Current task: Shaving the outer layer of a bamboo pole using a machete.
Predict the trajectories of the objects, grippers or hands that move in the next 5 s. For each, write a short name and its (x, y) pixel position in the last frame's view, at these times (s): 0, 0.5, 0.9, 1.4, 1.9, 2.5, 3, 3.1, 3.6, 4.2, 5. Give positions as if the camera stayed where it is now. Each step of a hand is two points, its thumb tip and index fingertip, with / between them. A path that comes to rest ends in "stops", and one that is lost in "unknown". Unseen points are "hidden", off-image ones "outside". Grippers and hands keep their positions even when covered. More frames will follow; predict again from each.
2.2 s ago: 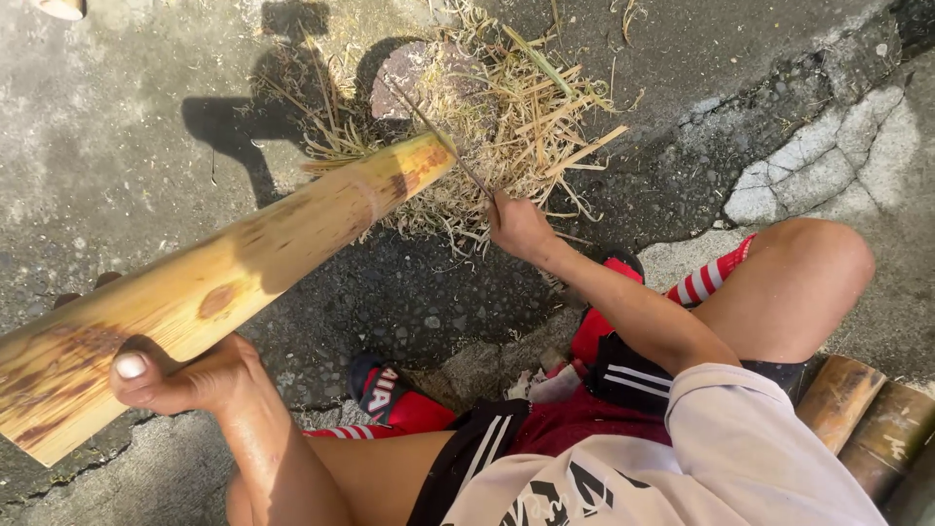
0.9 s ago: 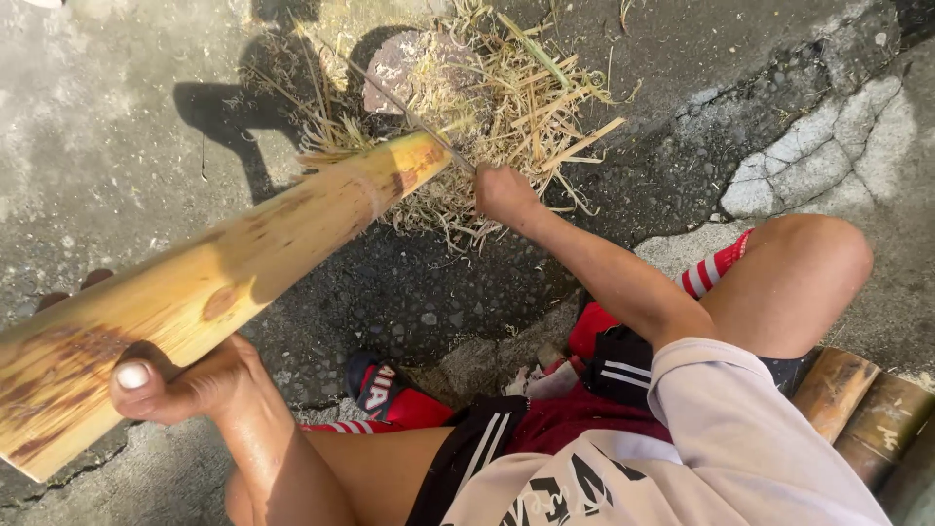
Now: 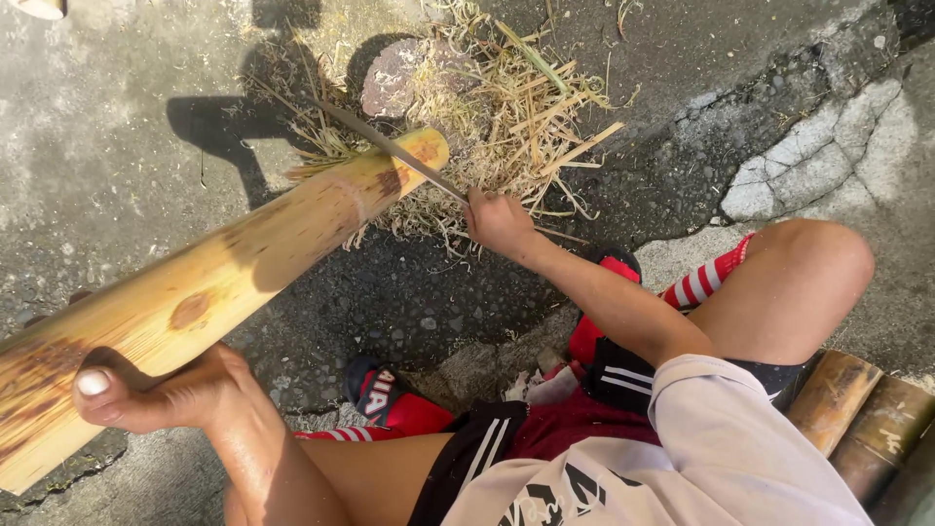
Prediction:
yellow bamboo pole section: (222, 281) (216, 281) (216, 276) (214, 273) (203, 272) (146, 215) (194, 249) (202, 252) (216, 285) (206, 276) (219, 291)
machete with wrapped handle: (416, 164) (392, 166) (428, 155) (429, 149) (459, 156) (492, 203) (462, 133) (443, 124) (348, 153) (404, 128) (366, 136)
left hand: (92, 386)/(57, 322) (84, 382)/(50, 326) (89, 384)/(71, 345) (84, 377)/(51, 330) (120, 320)/(59, 316) (184, 230)/(77, 215) (195, 278)/(71, 241) (183, 273)/(46, 256) (212, 319)/(57, 297) (180, 313)/(57, 287) (203, 330)/(71, 305)
right hand: (467, 204)/(479, 204) (447, 208)/(459, 207) (461, 207)/(472, 208) (456, 196)/(468, 200) (471, 196)/(475, 205) (512, 249)/(501, 248) (486, 244)/(495, 243) (485, 232)/(487, 235) (447, 228)/(456, 221) (463, 200)/(467, 202) (444, 204)/(453, 207)

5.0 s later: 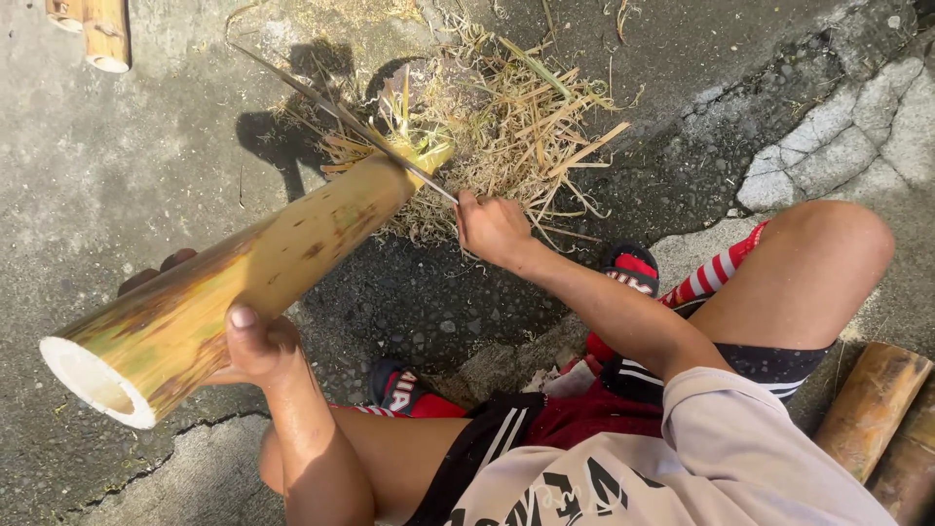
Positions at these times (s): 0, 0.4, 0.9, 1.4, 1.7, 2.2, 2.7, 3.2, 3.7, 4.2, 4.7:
yellow bamboo pole section: (251, 275) (248, 272) (238, 287) (233, 269) (230, 284) (226, 266) (224, 273) (231, 255) (232, 265) (226, 260) (227, 270)
machete with wrapped handle: (383, 148) (418, 142) (360, 160) (412, 130) (393, 157) (419, 126) (418, 138) (371, 150) (423, 160) (466, 141) (358, 152)
left hand: (237, 304)/(135, 286) (238, 308)/(137, 285) (216, 305)/(122, 284) (216, 305)/(132, 284) (206, 310)/(111, 290) (190, 311)/(99, 297) (183, 306)/(92, 289) (176, 299)/(92, 280) (174, 300)/(100, 276) (175, 304)/(95, 285) (192, 293)/(100, 302)
right hand: (457, 206)/(466, 209) (474, 198)/(474, 198) (443, 206)/(454, 198) (463, 193)/(471, 199) (451, 198)/(461, 202) (465, 185)/(473, 188) (477, 186)/(481, 184) (461, 197)/(467, 196) (470, 189)/(475, 185) (501, 188)/(505, 188) (443, 200)/(450, 201)

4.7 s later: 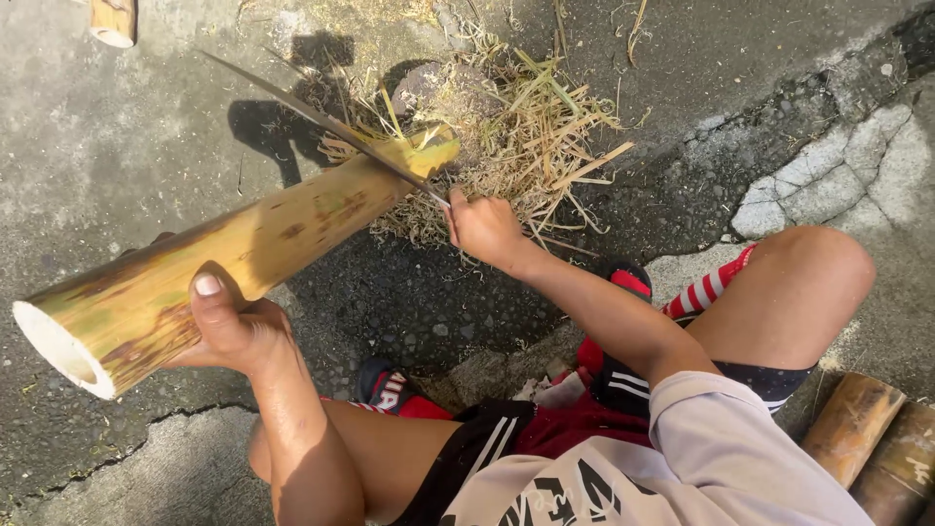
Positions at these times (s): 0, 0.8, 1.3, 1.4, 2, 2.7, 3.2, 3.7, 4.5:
yellow bamboo pole section: (237, 257) (227, 260) (235, 260) (219, 255) (300, 302) (334, 305) (280, 257) (223, 263) (230, 262)
machete with wrapped handle: (368, 150) (427, 147) (417, 153) (415, 141) (346, 130) (234, 169) (401, 65) (385, 146) (395, 146)
left hand: (203, 278)/(107, 283) (197, 292)/(111, 284) (185, 281)/(95, 300) (189, 280)/(96, 296) (343, 350)/(239, 264) (371, 371)/(313, 251) (334, 308)/(209, 199) (210, 294)/(160, 276) (218, 290)/(166, 273)
right hand: (450, 202)/(456, 204) (468, 186)/(475, 190) (470, 216)/(456, 215) (461, 204)/(464, 218) (442, 216)/(432, 176) (426, 205)/(399, 153) (456, 148)/(459, 139) (434, 198)/(448, 201) (442, 196)/(456, 205)

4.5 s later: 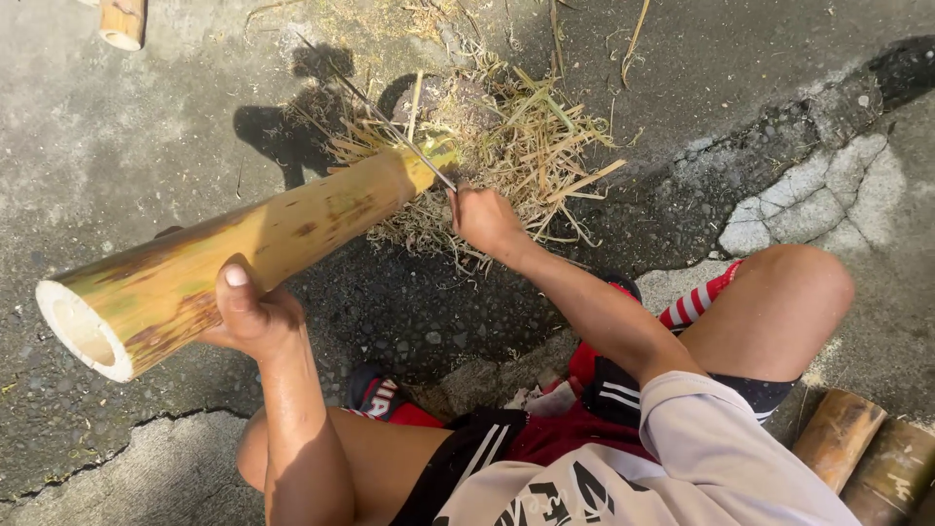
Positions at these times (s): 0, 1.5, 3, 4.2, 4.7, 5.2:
machete with wrapped handle: (409, 145) (417, 152) (396, 155) (469, 144) (422, 155) (404, 152)
left hand: (239, 271)/(187, 252) (223, 265)/(158, 255) (207, 264)/(153, 260) (196, 267)/(160, 264) (191, 261)/(159, 263) (187, 258)/(130, 267)
right hand: (452, 197)/(464, 206) (469, 191)/(479, 193) (450, 200)/(460, 203) (494, 193)/(501, 200) (456, 196)/(463, 201) (460, 197)/(468, 199)

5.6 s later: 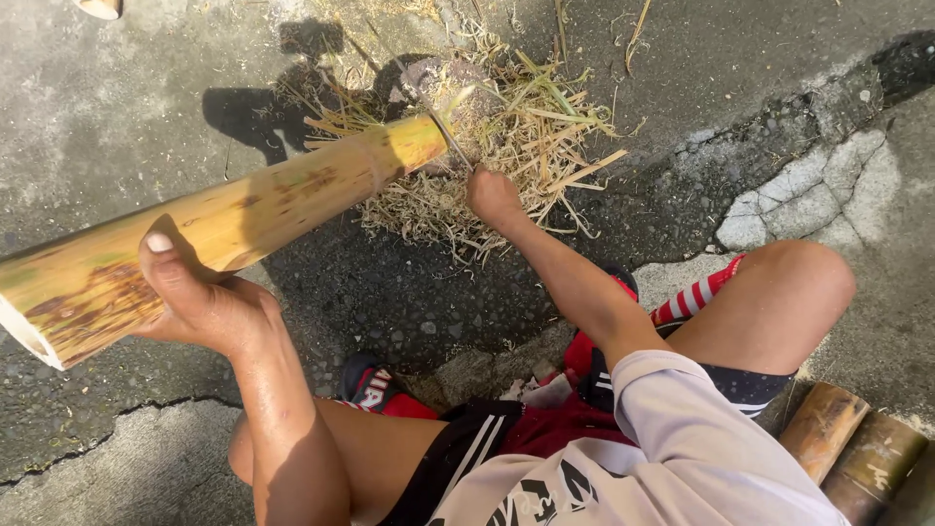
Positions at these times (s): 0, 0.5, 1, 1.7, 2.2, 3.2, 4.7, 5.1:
yellow bamboo pole section: (222, 229) (223, 235) (218, 235) (221, 234) (220, 236) (219, 234) (233, 245) (227, 234)
machete with wrapped handle: (453, 143) (453, 140) (389, 132) (439, 134) (454, 136) stops
left hand: (162, 244)/(106, 252) (166, 242)/(101, 256) (155, 244)/(96, 256) (158, 245)/(94, 262) (151, 248)/(89, 269) (153, 248)/(87, 269) (199, 271)/(138, 262) (193, 272)/(136, 260)
right hand: (467, 178)/(477, 184) (477, 179)/(485, 189) (442, 186)/(449, 188) (461, 179)/(470, 184) (472, 180)/(481, 193) (467, 183)/(474, 188) (473, 176)/(485, 188) (476, 176)/(488, 188)

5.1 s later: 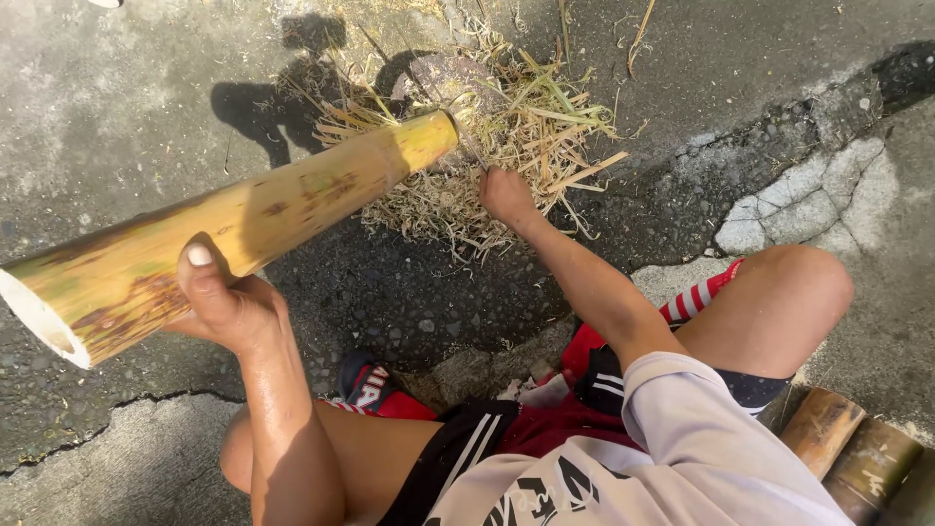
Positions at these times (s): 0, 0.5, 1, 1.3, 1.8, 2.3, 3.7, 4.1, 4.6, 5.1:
yellow bamboo pole section: (234, 226) (230, 230) (219, 200) (241, 221) (244, 237) (247, 235) (244, 232) (245, 226) stops
machete with wrapped handle: (460, 139) (481, 155) (513, 204) (438, 137) (397, 153) (433, 145) (390, 155) (386, 150) (477, 161) (464, 126)
left hand: (199, 264)/(139, 251) (191, 236)/(120, 226) (169, 203)/(96, 204) (219, 226)/(138, 223) (245, 243)/(170, 237) (242, 245)/(157, 238) (228, 241)/(144, 235) (219, 237)/(133, 243) (220, 238)/(137, 238) (220, 241)/(135, 251)
right hand: (479, 177)/(491, 189) (498, 194)/(508, 203) (518, 227)/(509, 231) (482, 214)/(482, 212) (464, 210)/(472, 208) (473, 201)/(484, 208) (471, 206)/(482, 208) (468, 200)/(480, 202) (499, 197)/(509, 203) (489, 186)/(490, 200)

